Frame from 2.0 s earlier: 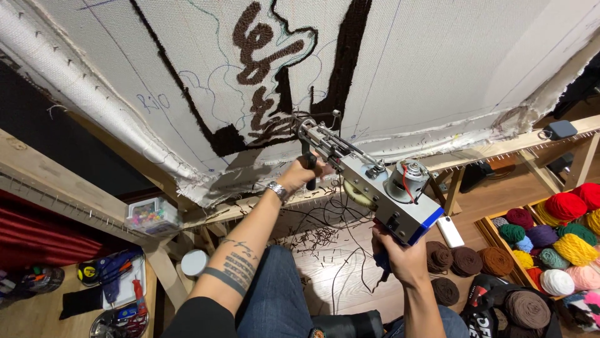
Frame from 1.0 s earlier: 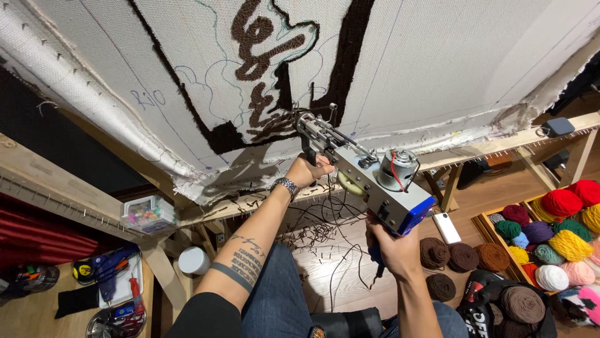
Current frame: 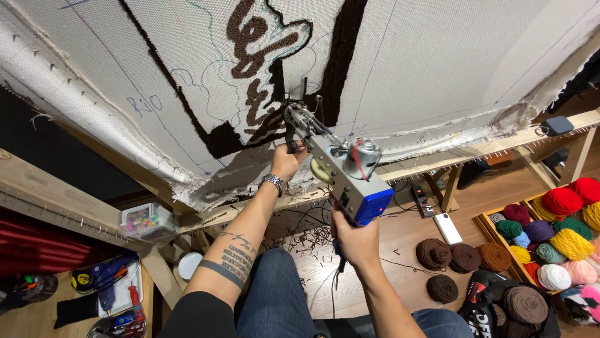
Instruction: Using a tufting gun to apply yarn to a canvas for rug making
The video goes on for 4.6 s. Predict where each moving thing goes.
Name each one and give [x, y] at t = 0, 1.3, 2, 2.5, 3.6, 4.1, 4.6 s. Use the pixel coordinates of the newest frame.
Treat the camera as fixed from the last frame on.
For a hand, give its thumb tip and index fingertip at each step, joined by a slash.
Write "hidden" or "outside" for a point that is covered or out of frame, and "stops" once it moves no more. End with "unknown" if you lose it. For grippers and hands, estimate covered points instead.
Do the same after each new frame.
silver and blue tufting gun: [341, 167] [326, 165] [325, 161] [327, 155] [326, 146] [327, 141] [347, 154]
left hand: [305, 156]/[302, 149] [283, 134]/[273, 148] [277, 125]/[257, 139] [276, 116]/[255, 134] [272, 102]/[254, 123] [270, 94]/[253, 116] [300, 122]/[293, 127]
right hand: [332, 214]/[337, 205] [315, 215]/[329, 201] [320, 211]/[325, 200] [318, 210]/[323, 195] [315, 206]/[321, 195] [314, 202]/[320, 191] [338, 226]/[345, 215]

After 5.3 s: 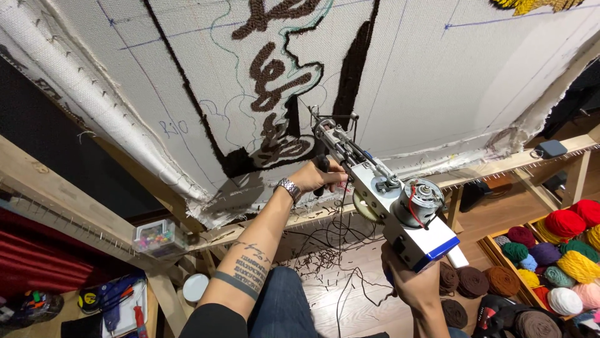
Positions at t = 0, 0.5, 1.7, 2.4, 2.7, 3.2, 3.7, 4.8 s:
silver and blue tufting gun: [385, 194] [378, 203] [346, 185] [332, 179] [333, 178] [334, 174] [334, 169] [333, 162]
left hand: [347, 178]/[346, 180] [345, 196]/[344, 197] [320, 174]/[318, 173] [297, 155]/[277, 154] [296, 153]/[277, 164] [293, 149]/[271, 157] [291, 144]/[268, 152] [286, 132]/[263, 139]
right hand: [384, 252]/[397, 236] [382, 259]/[400, 245] [345, 229]/[358, 211] [325, 228]/[341, 214] [326, 227]/[344, 210] [326, 222]/[340, 205] [326, 219]/[337, 201] [326, 212]/[335, 195]

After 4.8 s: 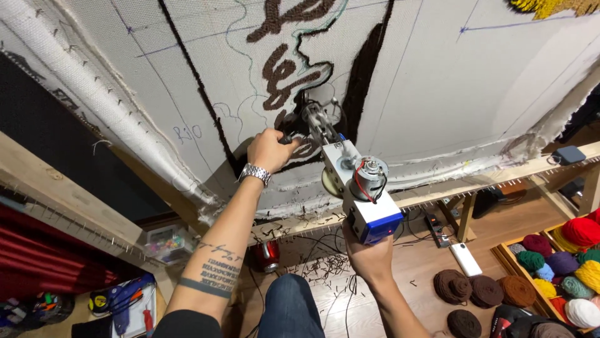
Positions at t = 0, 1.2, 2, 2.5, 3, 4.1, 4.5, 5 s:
silver and blue tufting gun: [351, 172] [374, 184] [433, 219] [428, 221] [421, 219] [402, 215] [397, 210] [389, 203]
left hand: [301, 140]/[278, 148] [321, 169]/[325, 157] [390, 201]/[380, 206] [358, 188]/[358, 176] [319, 147]/[322, 150] [361, 201]/[354, 206] [358, 198]/[352, 201] [356, 198]/[353, 198]
right hand: [344, 224]/[352, 206] [368, 254]/[373, 249] [434, 284]/[449, 263] [429, 284]/[439, 270] [424, 279]/[427, 263] [412, 267]/[414, 257] [404, 263]/[406, 254] [395, 254]/[395, 249]

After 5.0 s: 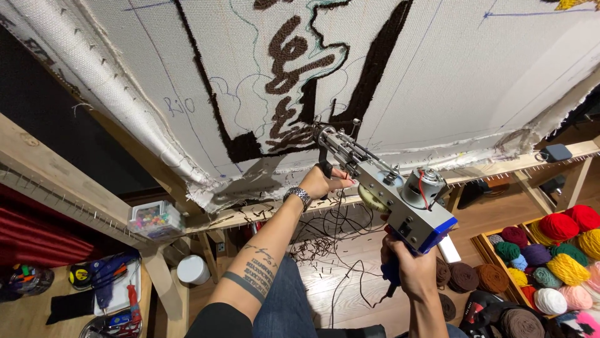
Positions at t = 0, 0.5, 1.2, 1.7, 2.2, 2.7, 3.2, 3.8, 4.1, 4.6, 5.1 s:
silver and blue tufting gun: [387, 190] [386, 191] [365, 181] [342, 176] [345, 174] [350, 167] [347, 166] [348, 163] [349, 159] [352, 155] [356, 152]
left hand: [353, 183]/[349, 182] [354, 184]/[349, 181] [323, 159]/[327, 160] [312, 147]/[292, 149] [311, 139]/[289, 149] [311, 135]/[288, 147] [307, 130]/[288, 143] [308, 123]/[279, 134] [306, 121]/[278, 132] [307, 113]/[278, 124] [308, 107]/[279, 120]
right hand: [390, 241]/[390, 236] [392, 242]/[392, 238] [364, 229]/[375, 222] [332, 225]/[353, 207] [333, 223]/[350, 208] [335, 220]/[350, 206] [337, 215]/[352, 201] [335, 215]/[344, 202] [334, 216]/[343, 205] [337, 210]/[347, 199] [340, 210]/[348, 197]

